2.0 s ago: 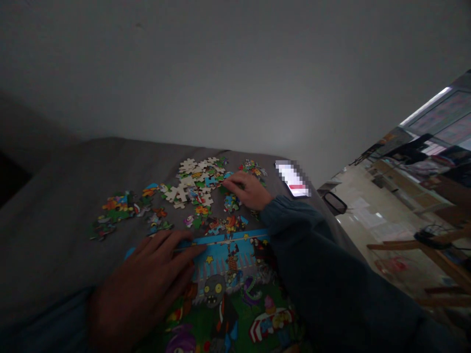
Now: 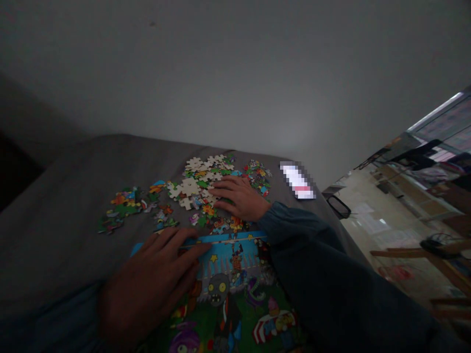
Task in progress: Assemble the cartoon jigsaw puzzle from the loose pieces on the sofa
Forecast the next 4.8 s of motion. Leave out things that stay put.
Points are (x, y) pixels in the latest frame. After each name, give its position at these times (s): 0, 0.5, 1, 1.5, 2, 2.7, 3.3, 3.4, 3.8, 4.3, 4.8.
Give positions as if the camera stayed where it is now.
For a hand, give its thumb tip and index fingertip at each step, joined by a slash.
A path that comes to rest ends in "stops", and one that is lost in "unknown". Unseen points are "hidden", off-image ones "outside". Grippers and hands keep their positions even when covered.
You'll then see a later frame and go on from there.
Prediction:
right hand: (214, 207)/(208, 192) (213, 208)/(210, 196) (219, 189)/(214, 184) (214, 195)/(209, 177) (222, 188)/(221, 187) (226, 183)/(223, 177) (221, 183)/(218, 172) (221, 184)/(217, 173) (224, 185)/(221, 178) (226, 183)/(226, 179) (232, 187)/(228, 183)

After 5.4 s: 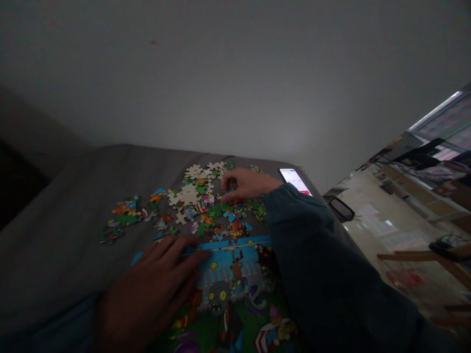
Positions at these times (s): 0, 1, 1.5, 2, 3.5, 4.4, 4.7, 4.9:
clump of beige-backed jigsaw pieces: (188, 194) (188, 194) (187, 197) (198, 186) hidden hidden hidden hidden
beige-backed jigsaw piece: hidden hidden hidden (217, 166) (229, 167) hidden hidden hidden
right hand: (222, 196)/(223, 191) (203, 190)/(202, 183) (190, 201)/(188, 191) (201, 183)/(201, 184) (232, 170)/(225, 169) (224, 177)/(221, 171) (223, 177)/(224, 170) (224, 173)/(223, 173)

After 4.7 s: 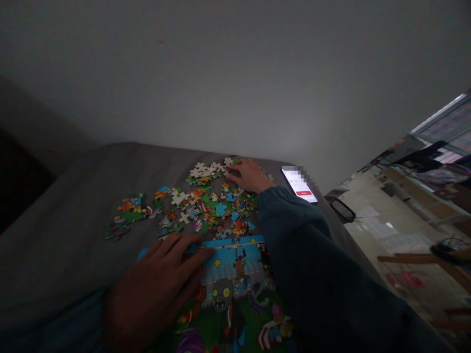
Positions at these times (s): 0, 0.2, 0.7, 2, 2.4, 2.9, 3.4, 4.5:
green jigsaw piece with beige back: (222, 169) (225, 169) (226, 181) hidden hidden hidden hidden hidden
right hand: (227, 176)/(227, 169) (227, 172)/(226, 172) (229, 181)/(231, 187) (225, 173)/(219, 167) (231, 159)/(228, 164) (221, 176)/(210, 168) (226, 167)/(219, 164) (230, 155)/(226, 154)

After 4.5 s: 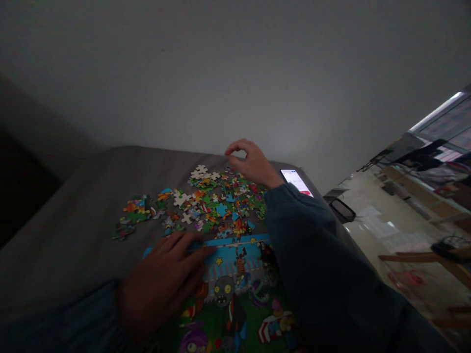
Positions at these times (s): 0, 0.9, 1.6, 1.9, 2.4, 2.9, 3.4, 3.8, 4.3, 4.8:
left hand: (201, 265)/(216, 254) (199, 209)/(198, 199) (209, 223)/(211, 207) (206, 222)/(208, 217) (214, 211)/(212, 209) (219, 213)/(219, 204) (219, 208)/(220, 207) (196, 189)/(190, 184) (199, 206)/(196, 199) (200, 195)/(188, 196)
right hand: (229, 158)/(225, 156) (241, 316)/(221, 289) (241, 301)/(222, 284) (242, 310)/(223, 287) (244, 315)/(224, 288) stops

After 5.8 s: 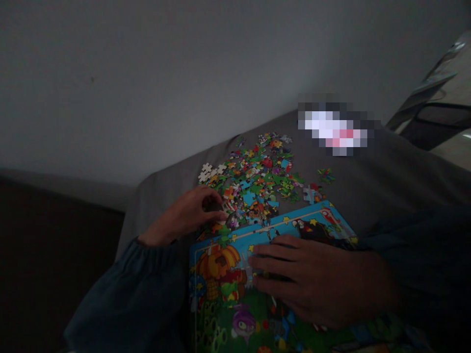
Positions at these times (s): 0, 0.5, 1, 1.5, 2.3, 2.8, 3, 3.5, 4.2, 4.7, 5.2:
beige-backed jigsaw piece: (206, 171) (206, 171) (206, 171) (206, 171) (206, 171) (206, 171) (206, 171) (206, 171) (193, 179) hidden hidden
beige-backed jigsaw piece: hidden hidden hidden hidden hidden hidden hidden (208, 170) (208, 170) (208, 170) (219, 164)
left hand: (229, 215)/(222, 205) (230, 208)/(228, 196) (221, 206)/(216, 206) (206, 203)/(204, 196) (206, 199)/(200, 198) (206, 197)/(201, 195) (204, 194)/(200, 194) (203, 181)/(201, 167) (197, 180)/(199, 179) (199, 171)/(199, 169) (221, 169)/(220, 167)

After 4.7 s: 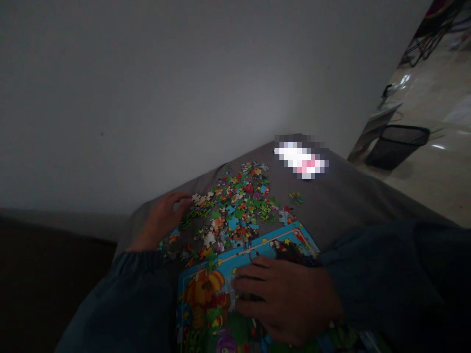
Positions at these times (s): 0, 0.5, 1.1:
beige-backed jigsaw piece: (197, 198) (208, 194) (198, 190)
left hand: (192, 200)/(192, 198) (211, 197)/(211, 194) (204, 190)/(201, 191)

